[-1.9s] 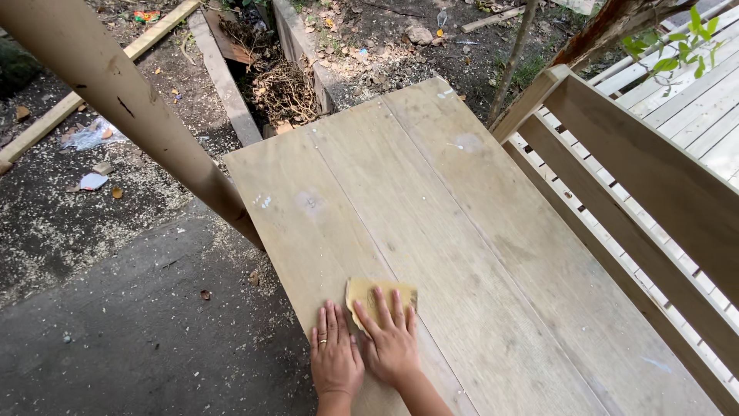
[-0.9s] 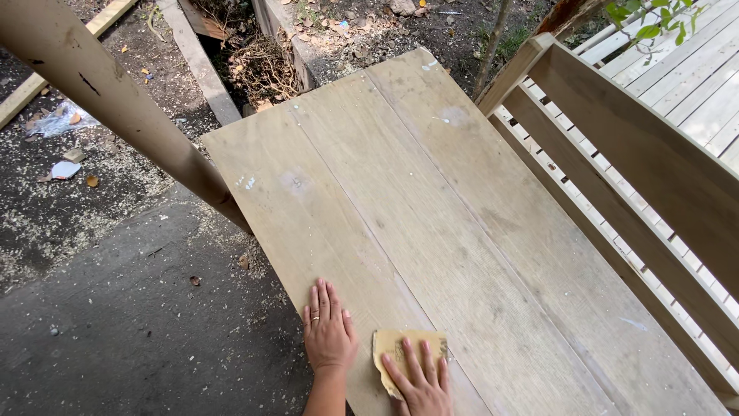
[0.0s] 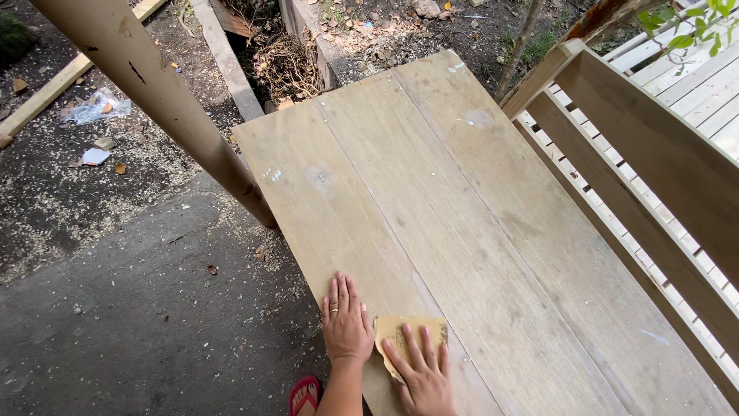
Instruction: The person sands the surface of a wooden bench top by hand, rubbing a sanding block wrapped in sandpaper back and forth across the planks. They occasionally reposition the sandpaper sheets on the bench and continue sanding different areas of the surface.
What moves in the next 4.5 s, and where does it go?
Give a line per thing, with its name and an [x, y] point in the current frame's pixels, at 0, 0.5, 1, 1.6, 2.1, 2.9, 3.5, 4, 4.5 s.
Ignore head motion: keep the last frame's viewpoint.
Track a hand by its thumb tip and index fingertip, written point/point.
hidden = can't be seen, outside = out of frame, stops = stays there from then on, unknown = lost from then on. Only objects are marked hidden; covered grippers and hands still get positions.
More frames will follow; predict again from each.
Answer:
yellow-backed folded sandpaper: [411, 346] [330, 251] [270, 138] [337, 243] [493, 368] [565, 373] [457, 393] [454, 312] [456, 310]
black sandpaper sheet: hidden hidden hidden hidden outside outside [364, 242] stops
left hand: [363, 300]/[347, 270] [298, 250]/[291, 226] [264, 225]/[257, 200] [317, 243]/[307, 215] [459, 387]/[448, 347] outside/[459, 386] [414, 341]/[405, 309] [405, 332]/[391, 294] [408, 336]/[393, 295]
right hand: [393, 370]/[385, 335] [302, 274]/[301, 243] [245, 158]/[236, 125] [305, 269]/[308, 231] [462, 370]/[463, 336] [567, 377]/[549, 363] [414, 402]/[421, 360] [415, 315]/[427, 278] [420, 305]/[428, 272]

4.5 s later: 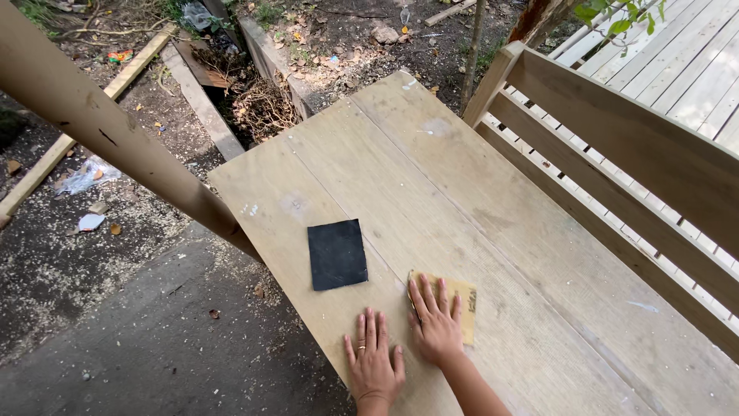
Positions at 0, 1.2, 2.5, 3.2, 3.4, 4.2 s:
yellow-backed folded sandpaper: [442, 309] [446, 364] [462, 385] [457, 358] [439, 310] [432, 327]
left hand: [399, 342]/[378, 304] [388, 327]/[367, 292] [382, 347]/[358, 319] stops
right hand: [407, 310]/[410, 276] [403, 365]/[404, 336] [417, 386]/[423, 359] [410, 366]/[413, 328] [400, 324]/[402, 288] [398, 344]/[393, 311]

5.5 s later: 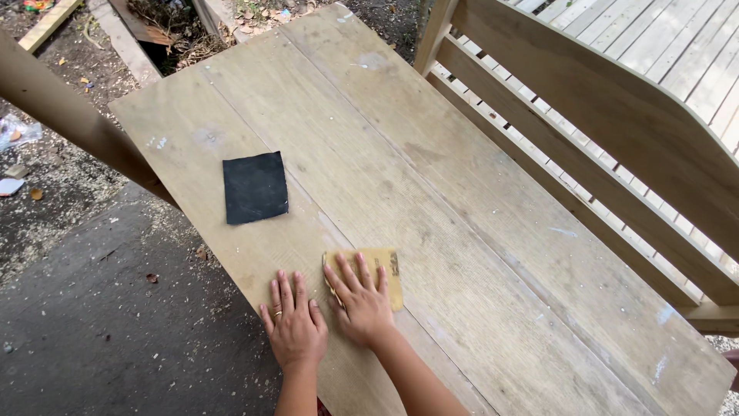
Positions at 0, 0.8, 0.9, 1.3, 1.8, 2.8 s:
yellow-backed folded sandpaper: [364, 280] [370, 293] [381, 334] [286, 264] [342, 353] [401, 309]
left hand: [312, 303]/[296, 273] [317, 307]/[301, 277] [318, 307]/[303, 277] [279, 304]/[263, 275] [297, 292]/[276, 262] [360, 300]/[335, 267]
right hand: [332, 300]/[328, 266] [336, 312]/[333, 275] [343, 352]/[341, 311] [243, 300]/[239, 254] [312, 403]/[299, 346] [367, 322]/[368, 283]

